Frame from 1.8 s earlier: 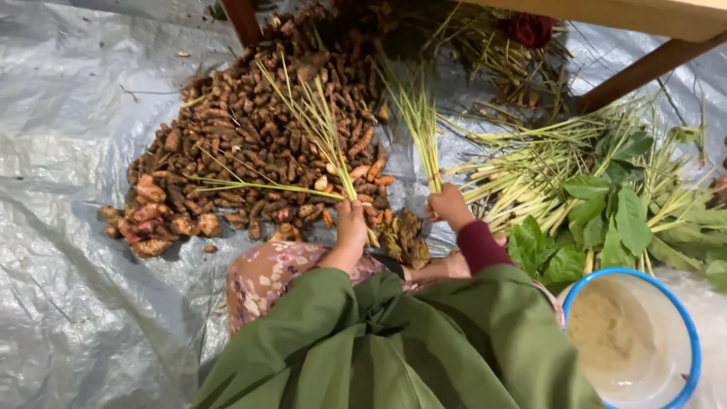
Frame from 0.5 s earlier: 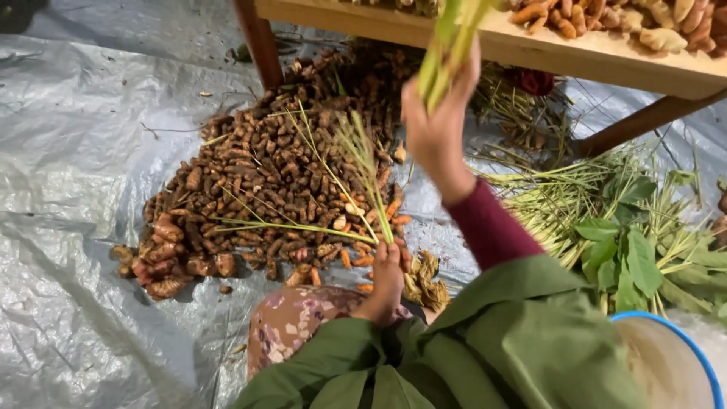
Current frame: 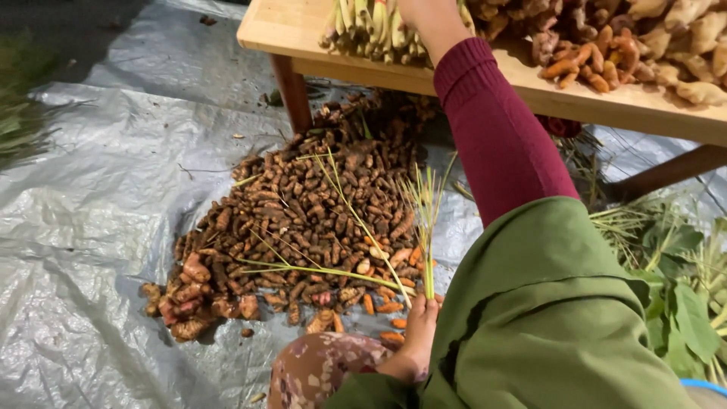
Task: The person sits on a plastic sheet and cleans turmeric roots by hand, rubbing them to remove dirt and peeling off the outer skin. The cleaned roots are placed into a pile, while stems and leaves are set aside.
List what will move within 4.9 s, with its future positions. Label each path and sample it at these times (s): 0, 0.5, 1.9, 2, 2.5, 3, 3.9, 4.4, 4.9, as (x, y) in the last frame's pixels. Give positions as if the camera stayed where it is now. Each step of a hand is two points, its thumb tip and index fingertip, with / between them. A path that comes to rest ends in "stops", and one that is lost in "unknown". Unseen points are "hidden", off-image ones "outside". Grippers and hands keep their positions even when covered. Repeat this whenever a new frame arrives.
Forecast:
yellow-brown wiping cloth: hidden hidden (504, 326) (523, 332) (513, 330) (466, 347) (444, 363) (487, 348) (444, 357)
thin lemongrass stalk: (429, 233) (432, 225) (370, 212) (381, 211) (402, 236) (477, 287) (459, 281) (498, 290) (482, 279)
green leafy lemongrass stalk: (423, 235) (431, 227) (384, 252) (395, 251) (417, 287) (458, 341) stops
left hand: (432, 300)/(441, 305) (443, 307)/(447, 310) (385, 271)/(378, 268) (389, 271)/(383, 267) (391, 283)/(393, 286) (431, 344)/(424, 329) (419, 335)/(432, 348) (428, 347)/(431, 360) (429, 336)/(426, 349)

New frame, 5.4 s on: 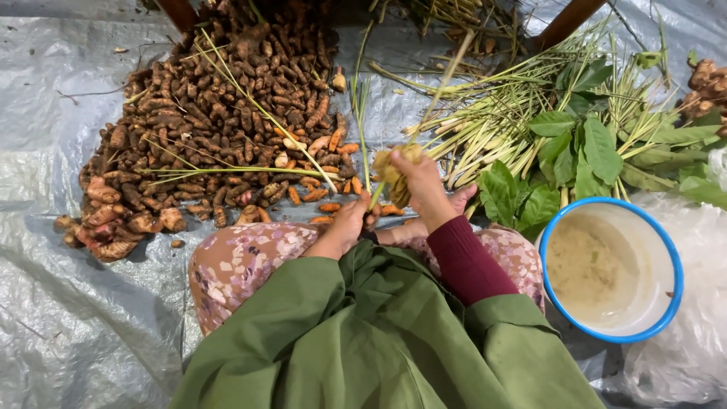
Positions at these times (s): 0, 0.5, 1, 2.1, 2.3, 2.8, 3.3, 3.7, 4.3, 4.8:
yellow-brown wiping cloth: (395, 170) (375, 189) (363, 213) (389, 202) (424, 181) (421, 162) (379, 182) (427, 156) (374, 191) (402, 170)
lemongrass stalk with branching tip: (248, 170) (248, 170) (248, 170) (235, 164) (237, 139) (254, 148) stops
pale forked lemongrass stalk: (270, 118) (270, 118) (270, 118) (270, 118) (270, 118) (248, 112) (414, 110) (430, 148) (398, 119) (430, 132)
thin lemongrass stalk: (426, 120) (380, 121) (312, 123) (362, 152) hidden hidden hidden hidden hidden hidden
left hand: (365, 189)/(377, 212) (351, 173)/(354, 183) (337, 166)/(345, 164) (333, 176)/(324, 180) (326, 174)/(317, 175) (295, 172)/(306, 162) (372, 191)/(372, 207) (384, 208)/(397, 216) (364, 197)/(365, 210) (373, 200)/(380, 214)
right hand: (386, 147)/(392, 154) (364, 190)/(372, 182) (348, 206)/(351, 205) (364, 211)/(379, 183) (397, 171)/(424, 153) (430, 137)/(429, 137) (374, 165)/(381, 164) (442, 131)/(441, 132) (363, 182)/(370, 180) (402, 148)/(406, 152)

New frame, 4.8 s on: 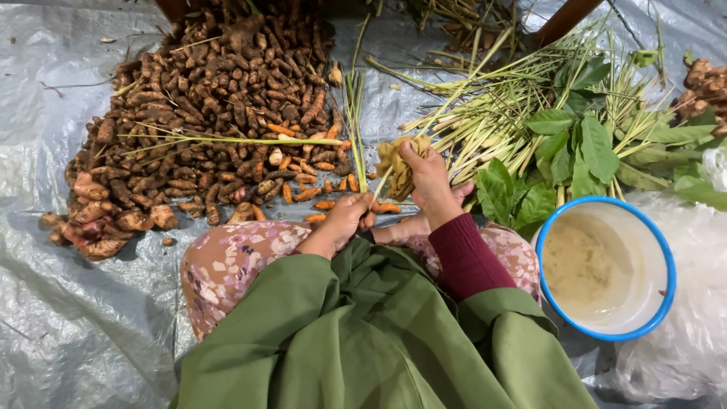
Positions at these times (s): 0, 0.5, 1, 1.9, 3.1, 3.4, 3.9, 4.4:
yellow-brown wiping cloth: (400, 162) (375, 187) (356, 216) (398, 204) (386, 168) (423, 148) (370, 182) (408, 154)
lemongrass stalk with branching tip: (250, 141) (250, 141) (250, 141) (265, 146) (411, 120) (445, 120) (411, 118) (434, 123)
pale forked lemongrass stalk: (429, 124) (387, 116) (317, 114) (357, 150) hidden hidden hidden hidden
left hand: (370, 193)/(377, 207) (355, 177)/(355, 187) (340, 168)/(339, 170) (320, 160)/(290, 131) (368, 186)/(372, 204) (382, 201)/(378, 201) (353, 187)/(361, 197) (380, 197)/(374, 193)
right hand: (400, 140)/(403, 144) (360, 179)/(368, 182) (339, 221)/(351, 219) (385, 193)/(392, 196) (386, 150)/(388, 152) (431, 126)/(430, 128) (360, 177)/(368, 168) (410, 137)/(413, 136)

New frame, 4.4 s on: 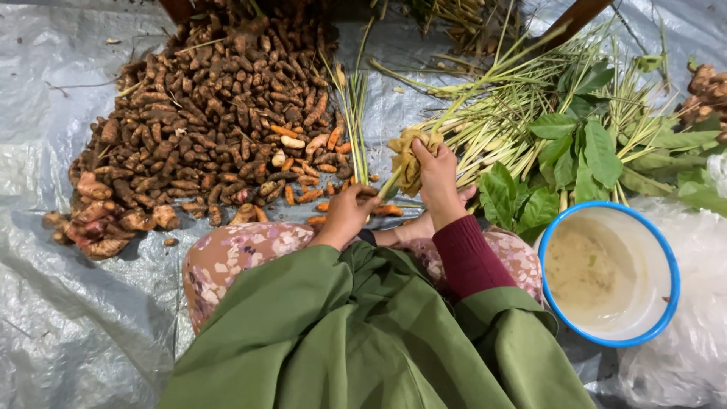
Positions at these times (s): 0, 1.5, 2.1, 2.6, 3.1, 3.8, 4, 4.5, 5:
yellow-brown wiping cloth: (410, 156) (418, 176) (414, 162) (363, 221) (373, 176) (429, 151) (374, 182) (402, 168) (367, 187)
lemongrass stalk with branching tip: (437, 125) (356, 139) hidden hidden hidden hidden hidden hidden hidden
green leafy lemongrass stalk: hidden hidden (361, 144) (373, 113) (406, 107) (466, 120) (416, 111) (447, 120) (405, 108)
left hand: (382, 199)/(376, 194) (365, 182)/(354, 187) (361, 170)/(364, 169) (373, 184)/(371, 191) (375, 202)/(373, 207) (372, 203)/(372, 205) (361, 190)/(368, 202) (372, 192)/(375, 212) (354, 185)/(364, 211)
right hand: (412, 139)/(416, 138) (400, 169)/(416, 144) (405, 152)/(411, 149) (358, 229)/(356, 206) (375, 176)/(381, 170) (434, 136)/(443, 129) (366, 174)/(372, 165) (408, 149)/(412, 148) (352, 182)/(358, 175)

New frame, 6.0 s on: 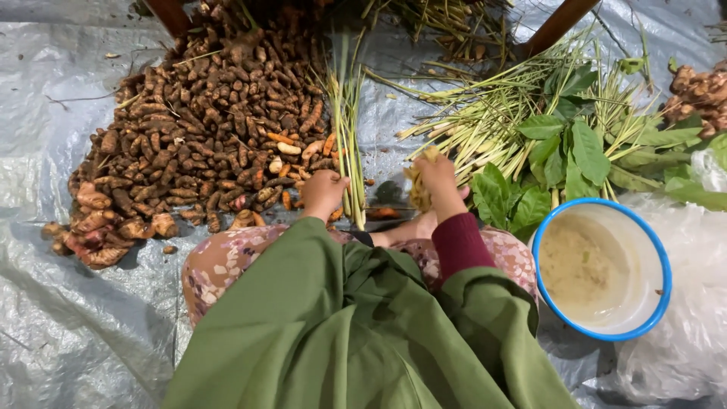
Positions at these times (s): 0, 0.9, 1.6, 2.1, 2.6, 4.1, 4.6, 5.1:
yellow-brown wiping cloth: (420, 180) (372, 187) (410, 175) (390, 176) (393, 176) (375, 184) (374, 184) (408, 160)
long pale lemongrass stalk: hidden (399, 126) (283, 129) (375, 116) (431, 123) (410, 120) (404, 117) (431, 124)
left hand: (350, 184)/(341, 185) (349, 176)/(355, 173) (329, 164)/(345, 173) (357, 177)/(367, 191) (381, 203)/(381, 207) (361, 188)/(360, 188) (370, 193)/(363, 194) (379, 217)/(377, 219)
right hand: (406, 166)/(418, 165) (358, 191)/(372, 171) (409, 150)/(413, 148) (402, 145)/(396, 152) (397, 156)/(398, 153) (369, 174)/(374, 167) (373, 166)/(376, 164) (418, 137)/(415, 143)

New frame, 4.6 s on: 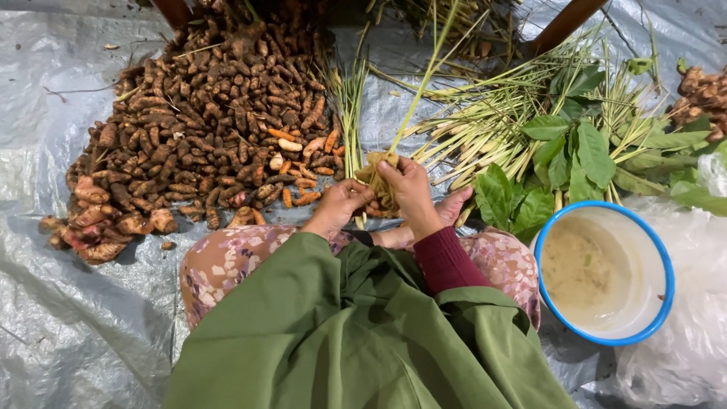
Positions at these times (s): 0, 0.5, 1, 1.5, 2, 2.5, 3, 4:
yellow-brown wiping cloth: (378, 181) (413, 157) (453, 162) (438, 178) (440, 175) (449, 180) (437, 197) (406, 192)
long pale lemongrass stalk: (410, 114) (437, 120) (433, 157) (353, 115) (354, 143) hidden hidden hidden
handful of untrimmed lemongrass: hidden hidden hidden hidden (477, 126) (478, 124) (466, 148) (467, 133)
left hand: (374, 189)/(366, 191) (383, 214)/(381, 216) (357, 229)/(361, 229) (334, 199)/(333, 199) (345, 205)/(334, 201) (350, 208)/(342, 195) (355, 209)/(347, 198) (374, 187)/(386, 196)
right hand: (377, 163)/(381, 160) (424, 134)/(420, 140) (466, 141)/(484, 144) (440, 157)/(448, 149) (448, 152)/(471, 123) (437, 153)/(458, 131) (421, 185)/(429, 172) (405, 174)/(424, 156)

